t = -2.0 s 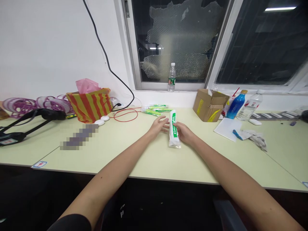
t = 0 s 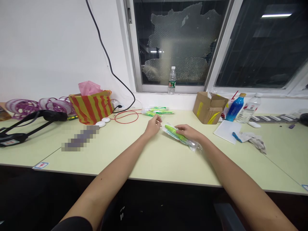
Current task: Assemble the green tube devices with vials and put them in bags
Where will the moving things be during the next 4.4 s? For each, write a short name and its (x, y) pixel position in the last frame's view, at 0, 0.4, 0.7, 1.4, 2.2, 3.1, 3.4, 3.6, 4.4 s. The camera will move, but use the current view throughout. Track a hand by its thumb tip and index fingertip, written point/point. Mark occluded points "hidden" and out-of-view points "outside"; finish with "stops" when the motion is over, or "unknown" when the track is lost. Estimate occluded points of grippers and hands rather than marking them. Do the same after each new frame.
clear plastic bag with green and white label: (182, 137) (182, 136) (182, 137) (188, 136) (186, 133) (185, 129) stops
green plastic tube: (177, 133) (177, 133) (177, 135) (155, 121) (163, 126) (177, 132) (174, 137) (175, 135) (171, 131)
clear plastic cap: (165, 126) (164, 126) (163, 128) (142, 117) (169, 120) (172, 114) (162, 121) stops
small clear vial: hidden hidden hidden hidden hidden (173, 117) (164, 124) (165, 122) (164, 121)
left hand: (160, 124)/(161, 121) (167, 127)/(168, 124) (167, 130)/(167, 127) (148, 116)/(147, 117) (163, 129)/(160, 128) (165, 121)/(168, 121) (166, 122)/(169, 115) (166, 123)/(166, 116) (167, 122)/(164, 117)
right hand: (176, 132)/(173, 130) (177, 133)/(172, 129) (177, 133)/(173, 129) (184, 129)/(182, 129) (185, 123)/(185, 119) (172, 126)/(172, 128) (170, 129)/(168, 136) (172, 127)/(170, 134) (169, 126)/(171, 134)

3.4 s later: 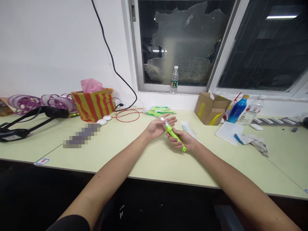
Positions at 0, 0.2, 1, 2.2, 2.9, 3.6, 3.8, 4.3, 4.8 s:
green plastic tube: (175, 137) (176, 135) (173, 131) (175, 134) (171, 129) (174, 130) (175, 129) (175, 130) (179, 129)
clear plastic cap: (163, 121) (164, 119) (163, 119) (162, 118) (160, 121) (161, 121) (164, 119) (157, 116) (157, 122)
small clear vial: (165, 123) (166, 122) (165, 121) (164, 120) (163, 124) (164, 124) (166, 121) (166, 121) (177, 112)
left hand: (168, 121)/(171, 115) (168, 122)/(168, 116) (169, 122)/(166, 116) (168, 119)/(166, 117) (167, 118)/(163, 120) (168, 120)/(164, 120) (168, 124)/(166, 116) (162, 115)/(161, 116) (160, 126)/(158, 122)
right hand: (172, 129)/(169, 136) (173, 127)/(172, 134) (170, 126)/(172, 134) (172, 124)/(168, 134) (169, 130)/(171, 130) (171, 131)/(175, 134) (171, 130)/(176, 134) (171, 131)/(176, 134) (175, 124)/(177, 127)

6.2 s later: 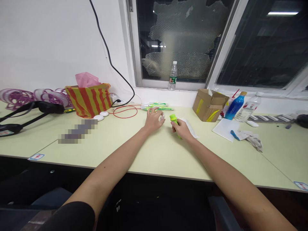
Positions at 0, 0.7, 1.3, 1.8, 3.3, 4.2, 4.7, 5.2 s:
green plastic tube: (176, 124) (175, 124) (174, 126) (175, 128) (175, 130) (175, 129) (175, 129) (176, 132)
left hand: (163, 119)/(164, 117) (162, 122)/(161, 117) (161, 117)/(161, 112) (169, 120)/(172, 118) (167, 121)/(167, 121) (168, 125)/(171, 123) stops

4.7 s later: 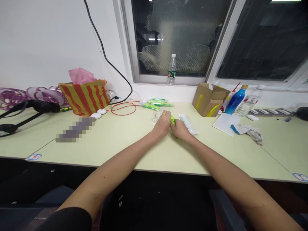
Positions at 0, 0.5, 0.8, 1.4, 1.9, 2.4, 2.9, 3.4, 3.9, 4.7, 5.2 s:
green plastic tube: (174, 125) (176, 128) (176, 129) (174, 128) (176, 129) (176, 130) (178, 130) (181, 129) (178, 129) (179, 128) (181, 127)

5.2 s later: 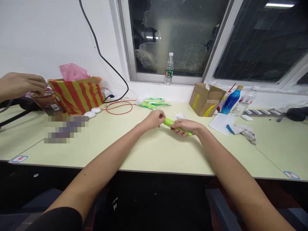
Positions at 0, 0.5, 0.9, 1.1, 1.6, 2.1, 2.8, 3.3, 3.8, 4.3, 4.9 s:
green plastic tube: (178, 127) (179, 122) (175, 123) (177, 122) (177, 121) (178, 120) (173, 120) (177, 120) (171, 120) (159, 127) (161, 131)
small yellow ring: (164, 121) (161, 117) (167, 118) (168, 119) (168, 118) (168, 118) (158, 119) (147, 119) stops
left hand: (162, 119)/(164, 120) (161, 115)/(160, 115) (167, 117)/(165, 117) (168, 117)/(165, 116) (168, 118)/(167, 118) (168, 119)/(166, 117) (157, 120)/(159, 116) (146, 120)/(147, 115) (144, 116)/(145, 112) (142, 111)/(144, 110) (142, 113)/(144, 113)
right hand: (170, 128)/(173, 130) (179, 122)/(175, 122) (167, 121)/(166, 119) (168, 120)/(169, 120) (167, 118)/(171, 117) (169, 120)/(170, 118) (170, 124)/(168, 122) (169, 119)/(171, 119) (165, 124)/(166, 124) (160, 130)/(157, 127) (163, 133)/(160, 129)

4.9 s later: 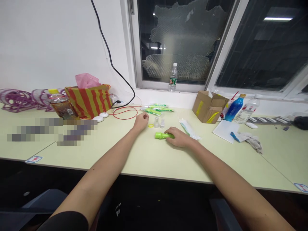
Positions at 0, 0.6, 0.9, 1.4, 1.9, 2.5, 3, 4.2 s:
clear plastic bag with green and white label: (190, 130) (190, 130) (187, 127) (183, 124) (183, 124) (186, 124) hidden hidden
bagged green tube device: (153, 112) (153, 112) (153, 112) (154, 112) (154, 112) (153, 114) (163, 96) (181, 118)
left hand: (147, 119)/(149, 118) (145, 116)/(146, 113) (149, 116)/(150, 115) (149, 116)/(150, 113) (149, 115)/(150, 107) (149, 115)/(150, 111) (159, 103)/(157, 100) (163, 119)/(164, 117)
right hand: (168, 138)/(165, 134) (171, 126)/(168, 131) (178, 121)/(178, 123) (182, 126)/(180, 124) (181, 128)/(180, 123) (185, 118)/(182, 116) (187, 114)/(184, 113) (184, 124)/(182, 117)

